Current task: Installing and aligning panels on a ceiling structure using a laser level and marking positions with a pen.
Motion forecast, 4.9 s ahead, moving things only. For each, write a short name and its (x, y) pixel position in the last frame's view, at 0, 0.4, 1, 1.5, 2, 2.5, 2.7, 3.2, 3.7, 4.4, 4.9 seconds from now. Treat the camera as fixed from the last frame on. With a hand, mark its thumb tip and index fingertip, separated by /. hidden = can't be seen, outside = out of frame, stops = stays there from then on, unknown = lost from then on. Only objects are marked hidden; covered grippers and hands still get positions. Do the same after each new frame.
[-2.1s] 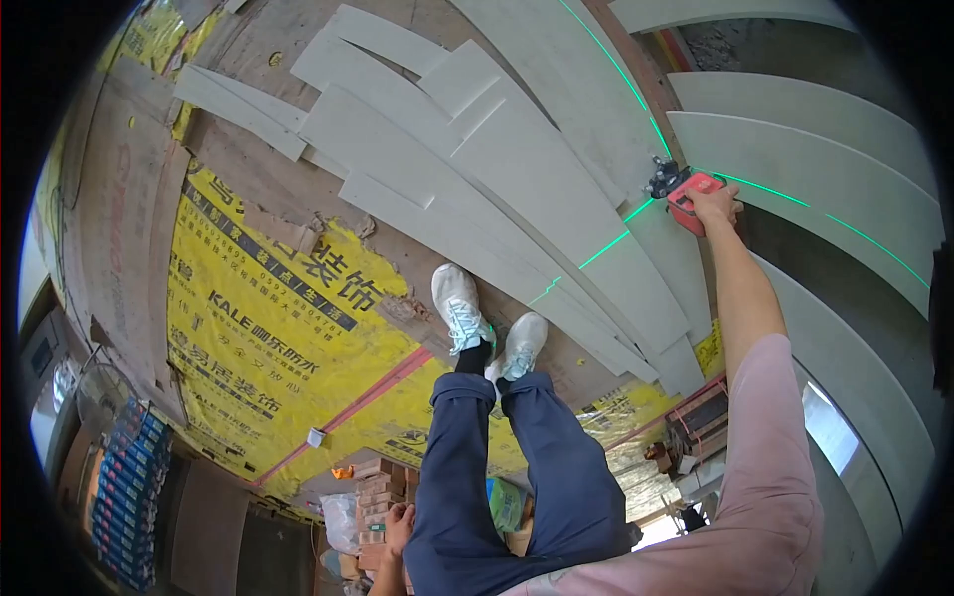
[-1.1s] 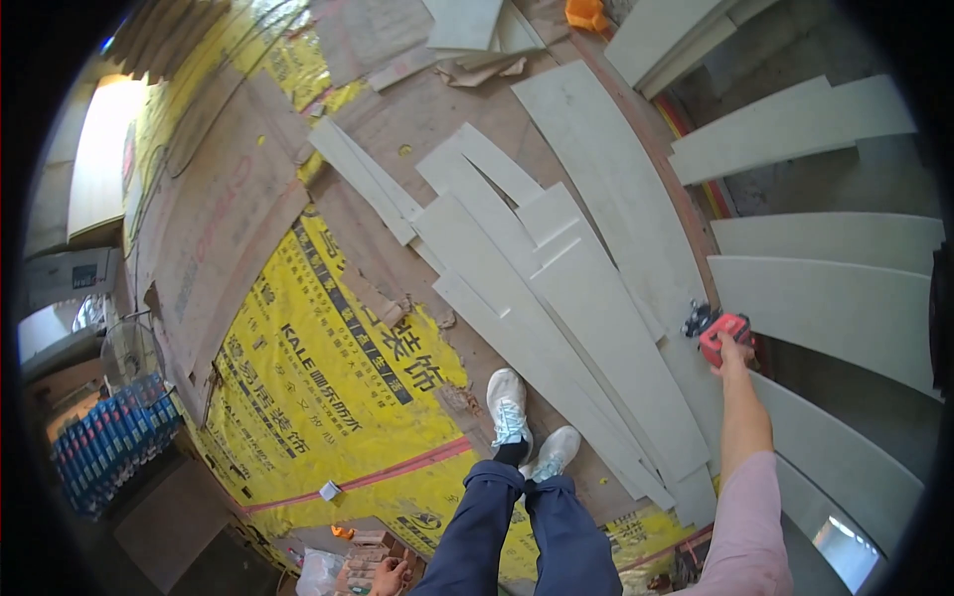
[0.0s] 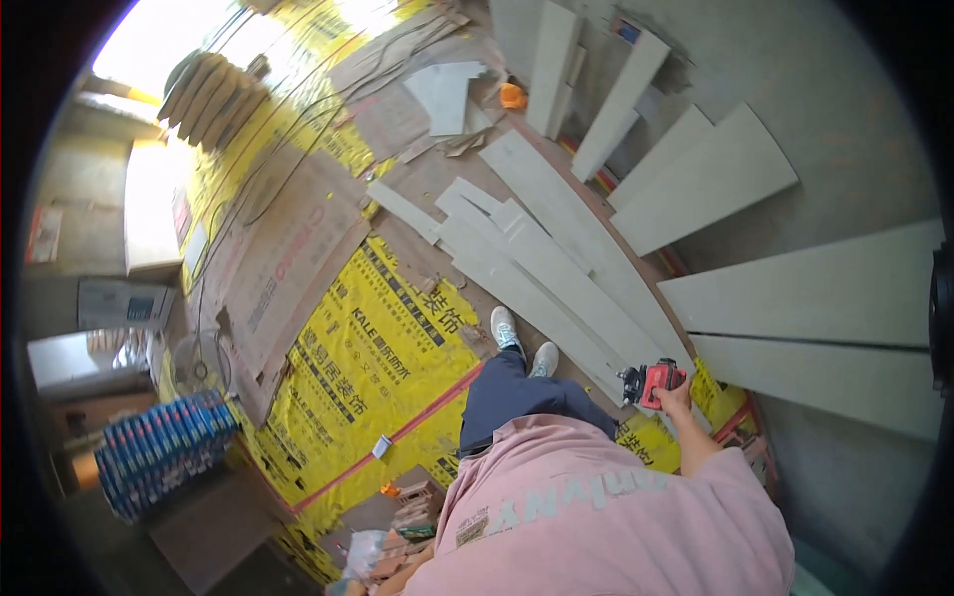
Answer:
red laser level: (653, 384) (645, 405) (620, 441) (545, 459) (528, 444) (553, 418) (556, 405) (496, 392) (488, 313) (495, 340) (500, 302)
left hand: (436, 503)/(434, 501) (425, 483)/(425, 478) (380, 382)/(379, 387) (325, 284)/(328, 290) (359, 246)/(358, 252) (368, 231)/(364, 235) (367, 201)/(362, 201) (500, 85)/(496, 84) (557, 109)/(565, 97) (572, 131)/(586, 117) (575, 118)/(581, 117)
right hand: (655, 391)/(683, 380) (644, 412)/(675, 403) (613, 448)/(651, 450) (535, 467)/(575, 471) (516, 451)/(549, 461) (541, 422)/(569, 439) (544, 407)/(570, 427) (486, 390)/(511, 420) (472, 315)/(501, 337) (483, 339)/(509, 358) (492, 303)/(515, 320)

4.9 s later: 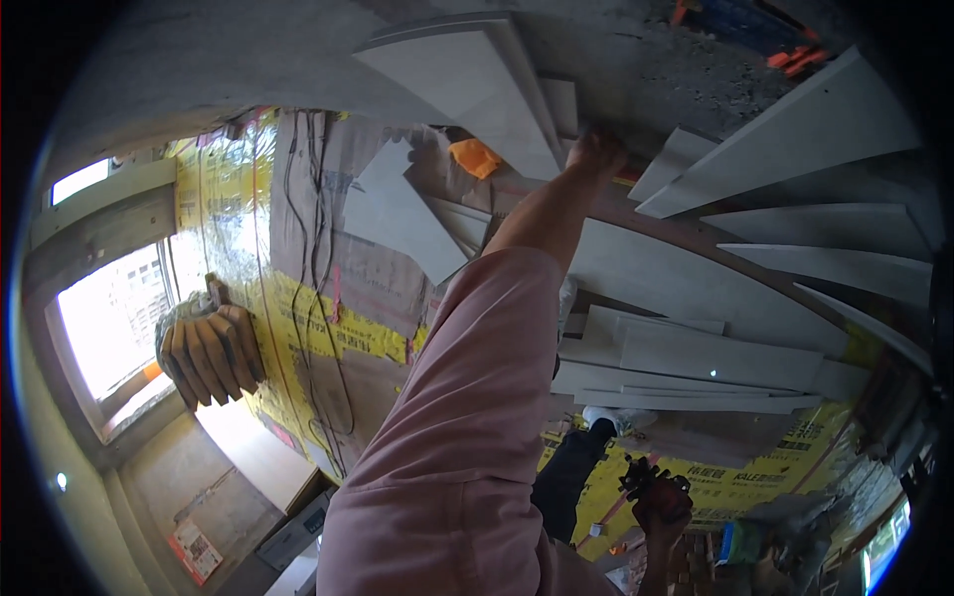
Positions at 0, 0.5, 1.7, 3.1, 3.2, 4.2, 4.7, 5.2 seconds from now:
red laser level: (660, 495) (652, 487) (645, 484) (623, 576) (629, 577) (759, 595) (795, 591) (817, 574)
small white tile offcut: (569, 149) (587, 169) (615, 191) (787, 437) (793, 443) (859, 498) (871, 509) (886, 512)
left hand: (609, 163)/(613, 151) (585, 152)/(582, 147) (606, 176)/(608, 175) (798, 464)/(808, 449) (806, 466)/(814, 453) (866, 513)/(872, 505) (878, 519)/(880, 514) unknown
right hand: (654, 512)/(681, 504) (642, 506)/(671, 499) (634, 501)/(661, 496) (615, 582)/(609, 588) (622, 582)/(616, 587) outside (796, 593)/outside (819, 576)/(812, 576)

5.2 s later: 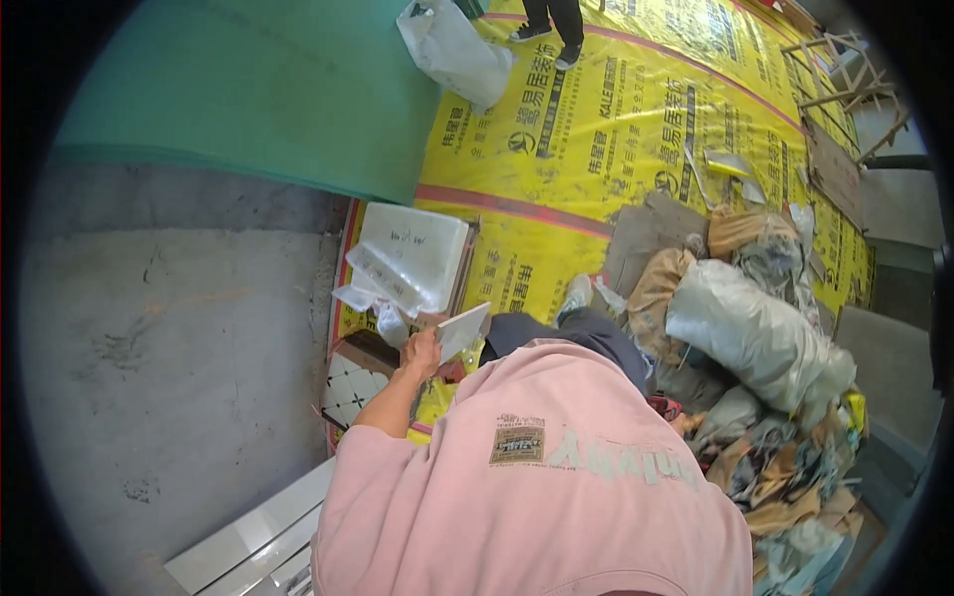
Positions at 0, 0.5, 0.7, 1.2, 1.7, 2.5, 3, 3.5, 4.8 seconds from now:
red laser level: (663, 408) (747, 253) (754, 225) (768, 153) (787, 61) (761, 0) outside outside outside
small white tile offcut: (462, 331) (528, 200) (560, 124) (608, 28) outside outside hidden hidden outside
left hand: (439, 342)/(436, 332) (507, 211)/(499, 206) (537, 138)/(531, 134) (590, 25)/(585, 24) outside outside unknown
right hand: (654, 418)/(674, 408) (748, 258)/(767, 257) (755, 229)/(775, 229) (764, 154)/(780, 161) (790, 62)/(802, 67) (763, 0)/(770, 4) outside outside outside

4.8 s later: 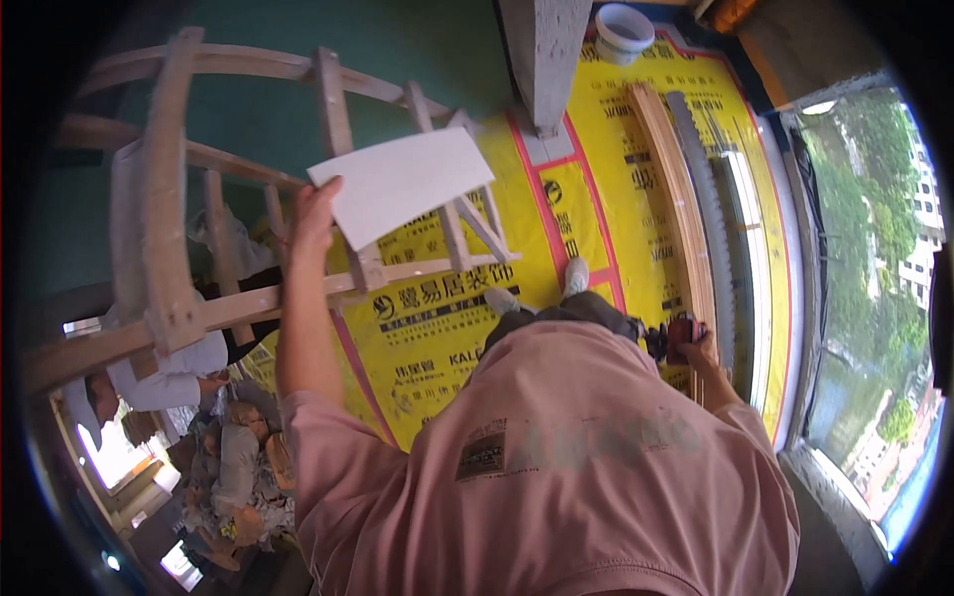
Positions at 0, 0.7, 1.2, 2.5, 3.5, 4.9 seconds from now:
red laser level: (680, 338) (671, 322) (645, 279) (558, 182) (500, 126) (507, 130)
small white tile offcut: (402, 183) (300, 265) (386, 202) (514, 164) stops
wooden stepladder: (246, 201) (238, 259) (340, 175) stops
left hand: (335, 185)/(335, 185) (248, 264)/(252, 266) (359, 192)/(357, 203) (522, 202)/(525, 200) (459, 252)/(461, 256) (482, 209)/(486, 211)
right hand: (676, 345)/(700, 328) (671, 335)/(700, 313) (650, 295)/(675, 273) (556, 193)/(577, 175) (498, 133)/(517, 121) (521, 189)/(544, 180)

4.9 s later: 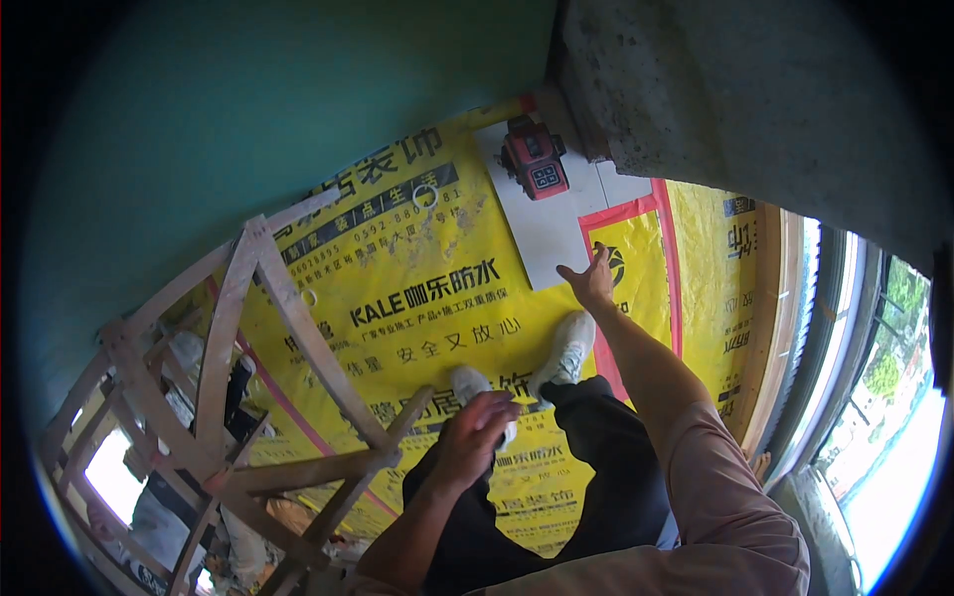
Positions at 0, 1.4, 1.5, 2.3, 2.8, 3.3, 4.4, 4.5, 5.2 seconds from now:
red laser level: (535, 158) (535, 158) (540, 149) (550, 139) (549, 138) (556, 138) stops
left hand: (508, 411)/(512, 397) (520, 219)/(507, 196) (522, 218)/(510, 194) (531, 216)/(515, 189) (516, 208)/(498, 184) (462, 304)/(453, 279) (433, 316)/(425, 307) (430, 316)/(422, 307) (434, 310)/(423, 299)
right hand: (558, 266)/(597, 242) (545, 221)/(566, 199) (548, 220)/(567, 198) (561, 215)/(576, 196) (539, 195)/(586, 167) (541, 167)/(599, 148) (548, 165)/(603, 145) (545, 168)/(601, 149) (583, 142)/(590, 137)

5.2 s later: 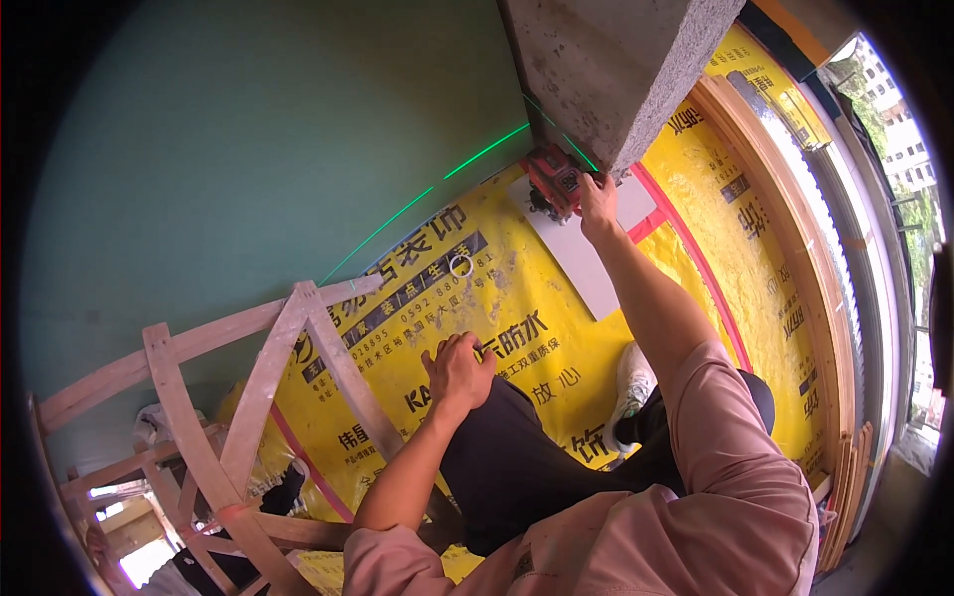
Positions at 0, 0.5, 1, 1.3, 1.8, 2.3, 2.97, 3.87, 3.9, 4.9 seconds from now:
left hand: (484, 354)/(472, 348) (487, 350)/(476, 344) (491, 347)/(479, 343) (491, 346)/(480, 342) (492, 343)/(479, 338) (380, 370)/(362, 360) (239, 475)/(206, 478) (251, 485)/(213, 489) (251, 485)/(214, 489) (218, 449)/(215, 443)
right hand: (575, 174)/(581, 172) (572, 173)/(580, 171) (566, 174)/(578, 168) (561, 176)/(573, 169) (580, 198)/(602, 186) (549, 268)/(556, 277) (325, 162)/(323, 162) (439, 242)/(437, 240) (440, 242)/(438, 241) (517, 288)/(516, 284)

